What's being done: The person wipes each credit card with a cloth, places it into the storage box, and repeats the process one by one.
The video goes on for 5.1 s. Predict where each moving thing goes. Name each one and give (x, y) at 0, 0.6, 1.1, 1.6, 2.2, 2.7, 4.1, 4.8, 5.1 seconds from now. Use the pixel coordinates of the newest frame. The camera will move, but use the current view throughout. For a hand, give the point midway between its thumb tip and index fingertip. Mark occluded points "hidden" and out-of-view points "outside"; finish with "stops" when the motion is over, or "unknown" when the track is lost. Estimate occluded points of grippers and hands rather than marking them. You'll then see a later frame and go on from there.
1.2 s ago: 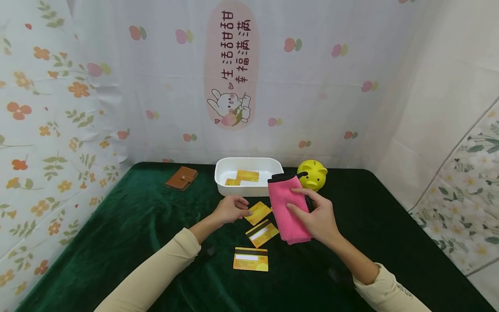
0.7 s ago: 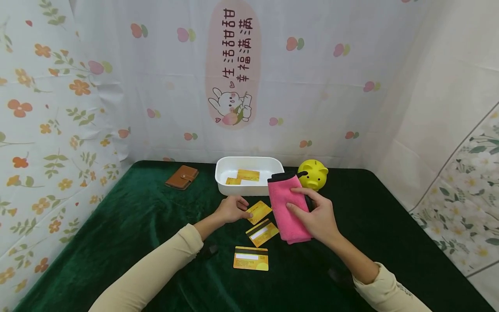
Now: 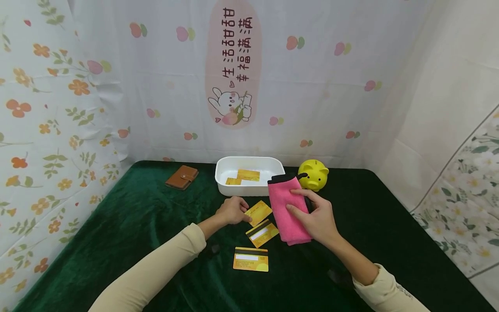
pink cloth with black trim: (289, 210) (288, 209) (285, 209) (274, 202) (278, 196) (279, 192) (268, 192) (277, 193) (280, 194)
gold credit card: (258, 212) (258, 209) (255, 201) (247, 191) stops
left hand: (252, 214) (253, 209) (250, 200) (241, 190) (246, 188) (253, 184) (253, 187) (247, 186) (244, 187)
right hand: (293, 200) (291, 199) (288, 200) (280, 194) (284, 187) (285, 183) (273, 185) (283, 186) (285, 186)

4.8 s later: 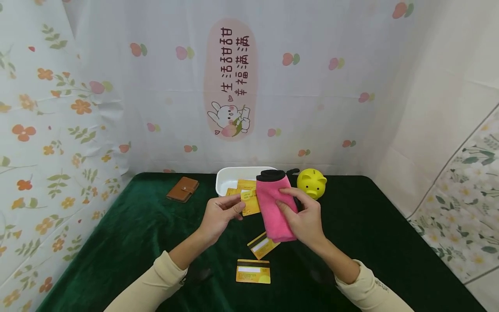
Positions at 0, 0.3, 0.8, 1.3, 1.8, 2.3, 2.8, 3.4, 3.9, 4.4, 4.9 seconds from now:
pink cloth with black trim: (277, 206) (280, 207) (282, 206) (285, 206) (286, 206) (282, 205) (272, 206) (261, 207) (262, 205) (269, 202) (276, 197)
gold credit card: (253, 202) (251, 203) (248, 201) (252, 198) (253, 202) (248, 199) (246, 198) (243, 201) (241, 204) (245, 198) (244, 191)
left hand: (248, 199) (244, 200) (238, 199) (239, 196) (242, 202) (237, 197) (241, 200) (247, 203) (244, 202) (239, 199) (233, 195)
right hand: (283, 199) (284, 199) (286, 197) (289, 196) (289, 197) (287, 197) (277, 199) (266, 200) (267, 197) (273, 193) (280, 188)

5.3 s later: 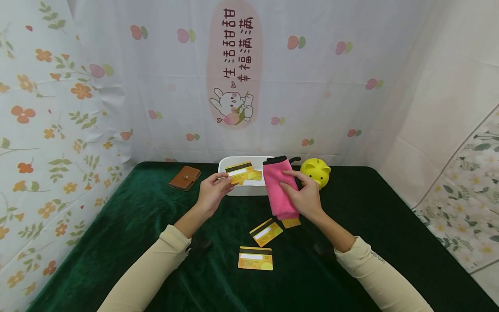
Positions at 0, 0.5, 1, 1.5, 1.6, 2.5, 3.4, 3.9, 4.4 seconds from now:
pink cloth with black trim: (281, 187) (279, 190) (283, 195) (287, 205) (287, 206) (287, 206) (287, 205) (276, 205) (269, 203)
gold credit card: (266, 232) (266, 232) (266, 232) (266, 232) (266, 232) (266, 232) (265, 221) (255, 206) (250, 203)
left hand: (232, 177) (232, 177) (241, 194) (251, 220) (254, 223) (260, 236) (258, 218) (252, 204) (252, 195)
right hand: (285, 179) (283, 181) (288, 185) (292, 195) (292, 196) (292, 196) (291, 196) (281, 195) (272, 195)

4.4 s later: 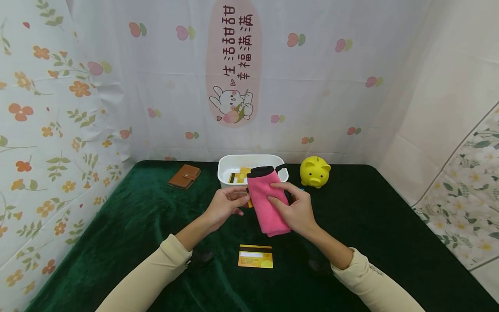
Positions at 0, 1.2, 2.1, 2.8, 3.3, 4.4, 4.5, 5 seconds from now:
pink cloth with black trim: (269, 201) (281, 193) (290, 191) (287, 193) (290, 193) (261, 194) (262, 194) (269, 189)
gold credit card: (250, 201) (256, 189) (256, 184) (254, 179) (248, 176) (242, 192) (243, 192) (246, 186)
left hand: (253, 193) (251, 188) (243, 183) (245, 186) (243, 181) (247, 187) (248, 187) (244, 185)
right hand: (272, 193) (285, 185) (294, 183) (292, 184) (295, 184) (266, 187) (267, 187) (273, 181)

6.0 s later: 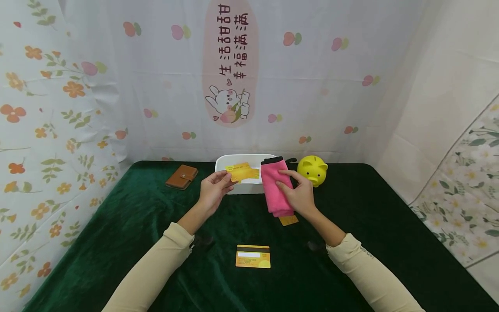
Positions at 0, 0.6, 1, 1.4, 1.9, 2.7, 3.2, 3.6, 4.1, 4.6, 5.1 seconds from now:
pink cloth with black trim: (278, 186) (279, 193) (280, 199) (282, 204) (282, 207) (280, 207) (277, 207) (274, 206) (270, 204) (266, 202) (270, 200)
gold credit card: (253, 256) (253, 256) (253, 256) (253, 256) (253, 256) (252, 253) (251, 223) (249, 207) (249, 201) (246, 201) (247, 195)
left hand: (232, 173) (234, 185) (245, 217) (250, 246) (246, 253) (245, 249) (243, 223) (245, 207) (250, 197) (250, 194) (245, 194)
right hand: (281, 177) (283, 183) (285, 188) (286, 195) (287, 197) (284, 198) (283, 197) (278, 195) (274, 194) (270, 193) (274, 191)

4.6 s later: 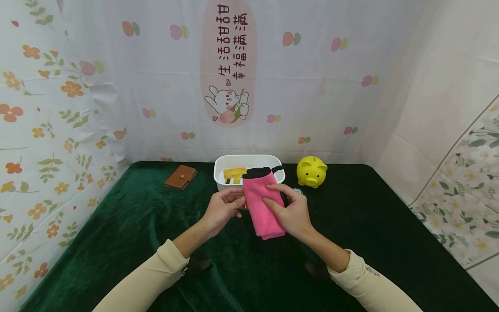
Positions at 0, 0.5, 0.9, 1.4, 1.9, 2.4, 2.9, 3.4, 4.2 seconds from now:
pink cloth with black trim: (264, 203) (269, 201) (276, 199) (282, 197) (283, 197) (280, 197) (274, 193) (258, 198) (272, 190)
gold credit card: (245, 202) (246, 196) (248, 194) (250, 190) (250, 186) (244, 180) (243, 185) stops
left hand: (249, 195) (244, 194) (240, 192) (237, 188) (235, 187) (236, 188) (237, 189) (244, 195) (239, 187)
right hand: (269, 193) (273, 192) (280, 189) (287, 188) (288, 187) (285, 189) (279, 186) (263, 190) (276, 181)

